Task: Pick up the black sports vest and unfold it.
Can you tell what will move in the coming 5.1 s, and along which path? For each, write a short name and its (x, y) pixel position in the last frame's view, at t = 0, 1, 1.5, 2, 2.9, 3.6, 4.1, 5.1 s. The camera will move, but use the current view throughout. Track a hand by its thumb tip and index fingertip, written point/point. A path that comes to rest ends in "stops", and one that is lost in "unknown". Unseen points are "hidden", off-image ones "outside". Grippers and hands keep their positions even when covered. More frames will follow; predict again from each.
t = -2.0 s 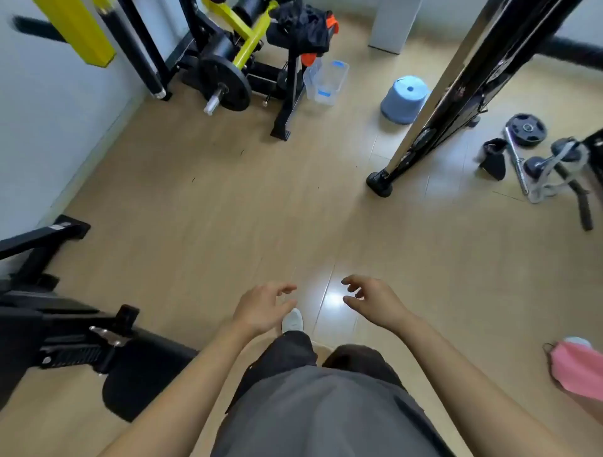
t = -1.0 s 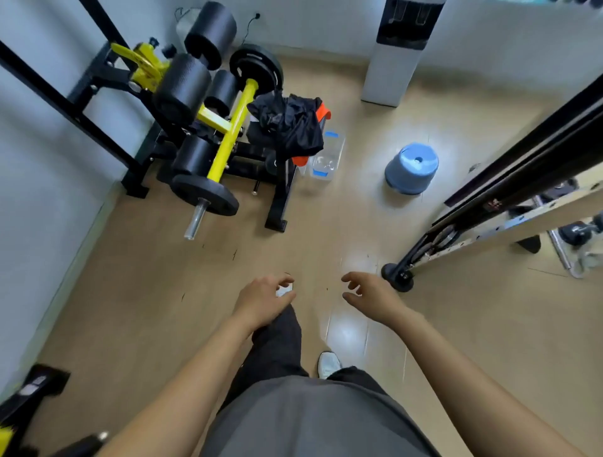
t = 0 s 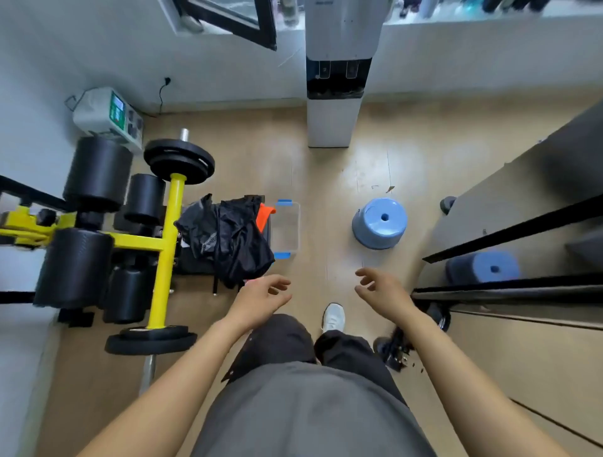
black mesh sports vest: (243, 245) (243, 245) (243, 245) (239, 238) (243, 220) (255, 199) (275, 186) (275, 173)
left hand: (289, 295)/(290, 285) (253, 162)/(250, 162) (238, 191)/(235, 198) (238, 239)/(237, 242) (251, 207)/(251, 214) (265, 197)/(260, 193) (272, 176)/(271, 176) (268, 187)/(270, 180)
right hand: (357, 287)/(356, 275) (269, 129)/(262, 133) (237, 163)/(232, 170) (244, 218)/(227, 219) (238, 190)/(237, 189) (260, 174)/(259, 176) (266, 158)/(267, 157) (259, 148)/(260, 151)

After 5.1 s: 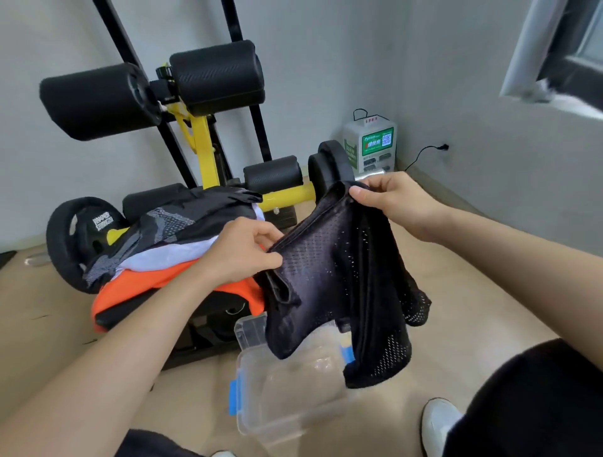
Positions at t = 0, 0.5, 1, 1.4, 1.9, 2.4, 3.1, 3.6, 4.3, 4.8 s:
black mesh sports vest: (341, 273) (329, 271) (308, 278) (332, 276) (331, 290) (343, 292) (310, 285) (312, 280) (315, 291) (297, 268)
left hand: (279, 258)/(289, 248) (277, 212)/(276, 223) (258, 219)/(260, 219) (271, 211)/(277, 212) (297, 206)/(304, 185) (318, 236)/(315, 213) (283, 171)/(272, 185) (275, 198)/(265, 201) (294, 205)/(299, 216) (262, 187)/(271, 193)
right hand: (348, 189)/(354, 205) (353, 222)/(365, 228) (347, 208)/(349, 213) (364, 197)/(365, 201) (310, 237)/(320, 233) (329, 218)/(338, 224) (317, 280)/(320, 262) (328, 236)/(330, 240) (326, 255)/(330, 227) (313, 225)/(305, 204)

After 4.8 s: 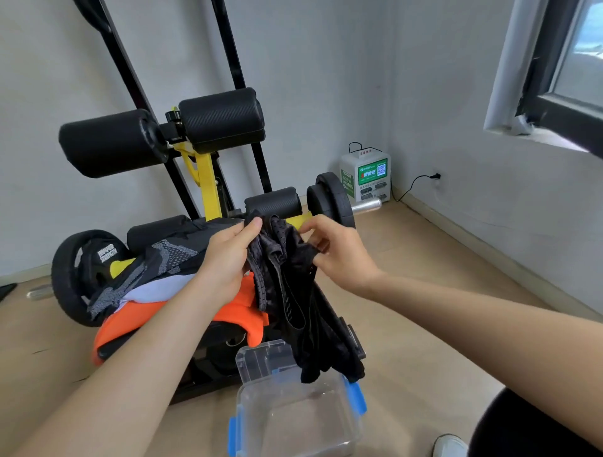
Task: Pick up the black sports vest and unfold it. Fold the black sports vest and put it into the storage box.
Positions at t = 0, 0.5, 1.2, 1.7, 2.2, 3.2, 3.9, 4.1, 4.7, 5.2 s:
black mesh sports vest: (297, 297) (325, 308) (331, 318) (330, 309) (345, 298) (197, 332) (189, 293) (193, 281) (192, 285) (186, 301)
left hand: (262, 220)/(271, 225) (303, 254)/(304, 235) (311, 249)/(314, 254) (265, 262)/(266, 255) (249, 221)/(251, 243) (32, 235)/(35, 235) (76, 217)/(72, 222) (84, 212)/(82, 217) (91, 212)/(90, 216) (76, 251)/(82, 249)
right hand: (311, 255)/(303, 235) (331, 240)/(330, 243) (319, 258)/(322, 254) (385, 205)/(379, 211) (406, 179)/(406, 196) (241, 163)/(243, 166) (221, 167)/(220, 167) (221, 165)/(219, 166) (224, 170)/(222, 170) (253, 198)/(249, 195)

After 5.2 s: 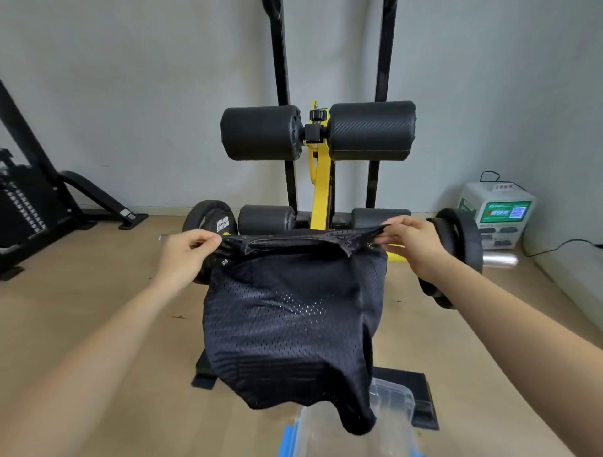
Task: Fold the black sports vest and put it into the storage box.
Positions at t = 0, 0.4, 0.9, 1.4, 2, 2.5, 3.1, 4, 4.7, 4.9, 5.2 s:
black mesh sports vest: (294, 320) (297, 322) (305, 313) (306, 309) (313, 314) (307, 307) (301, 308) (305, 298) (308, 287) (296, 288) (278, 291)
left hand: (217, 239)/(223, 240) (230, 289)/(238, 290) (338, 382)/(347, 340) (342, 367)/(348, 342) (407, 417)/(388, 357) (362, 340)/(364, 347) (400, 336)/(389, 318) (311, 341)/(316, 338) (266, 269)/(272, 266) (262, 290)/(265, 285) (265, 386)/(261, 343)
right hand: (387, 232)/(384, 228) (401, 288)/(387, 281) (377, 374)/(380, 367) (355, 408)/(353, 400) (395, 367)/(403, 378) (422, 367)/(429, 373) (390, 307)/(418, 330) (417, 286)/(415, 305) (387, 267)/(386, 272) (361, 271)/(361, 266) (298, 297)/(294, 280)

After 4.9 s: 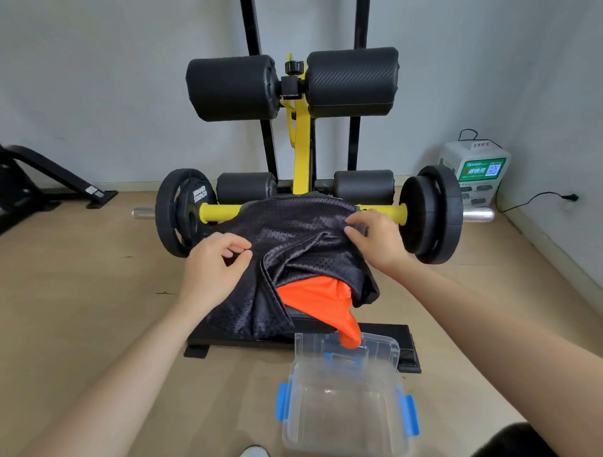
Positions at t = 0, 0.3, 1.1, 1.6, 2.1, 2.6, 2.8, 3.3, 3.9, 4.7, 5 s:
black mesh sports vest: (283, 250) (267, 252) (266, 251) (272, 250) (273, 248) (282, 252) (282, 254) (283, 246) (284, 236) (277, 232) (275, 252)
left hand: (248, 254)/(251, 248) (258, 345)/(250, 305) (175, 254)/(179, 253) (205, 259)/(203, 249) (165, 233)/(168, 228) (221, 217)/(216, 236) (224, 222)/(222, 225) (206, 197)/(205, 191) (209, 228)/(197, 227) (180, 250)/(181, 238) (163, 293)/(179, 281)
right hand: (347, 229)/(347, 224) (286, 257)/(280, 241) (292, 244)/(279, 226) (299, 256)/(286, 239) (318, 239)/(296, 225) (348, 221)/(356, 218) (347, 220)/(351, 217) (349, 201)/(350, 198) (333, 221)/(335, 208) (350, 239)/(343, 234) (342, 298)/(341, 284)

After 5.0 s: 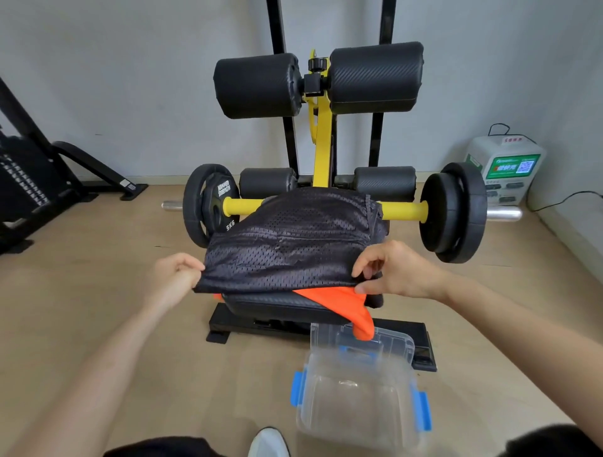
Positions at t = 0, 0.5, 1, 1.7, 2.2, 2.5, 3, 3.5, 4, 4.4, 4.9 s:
black mesh sports vest: (294, 245) (297, 241) (303, 230) (311, 251) (305, 232) (299, 232) (300, 228) (304, 228) (297, 230) (302, 227) (294, 230)
left hand: (191, 279)/(205, 270) (264, 284)/(265, 274) (247, 253)/(249, 254) (232, 278)/(239, 282) (225, 208)/(228, 205) (224, 199)/(227, 191) (311, 249)/(316, 241) (308, 251)/(313, 244) (325, 261)/(317, 247) (327, 266)/(315, 248) (325, 266)/(315, 246)
right hand: (357, 291)/(356, 278) (355, 286)/(355, 274) (363, 261)/(360, 258) (396, 257)/(394, 263) (392, 196)/(382, 195) (388, 191)/(372, 185) (382, 270)/(386, 250) (423, 258)/(422, 258) (379, 256)/(379, 263) (410, 233)/(405, 230) (396, 247)/(399, 254)

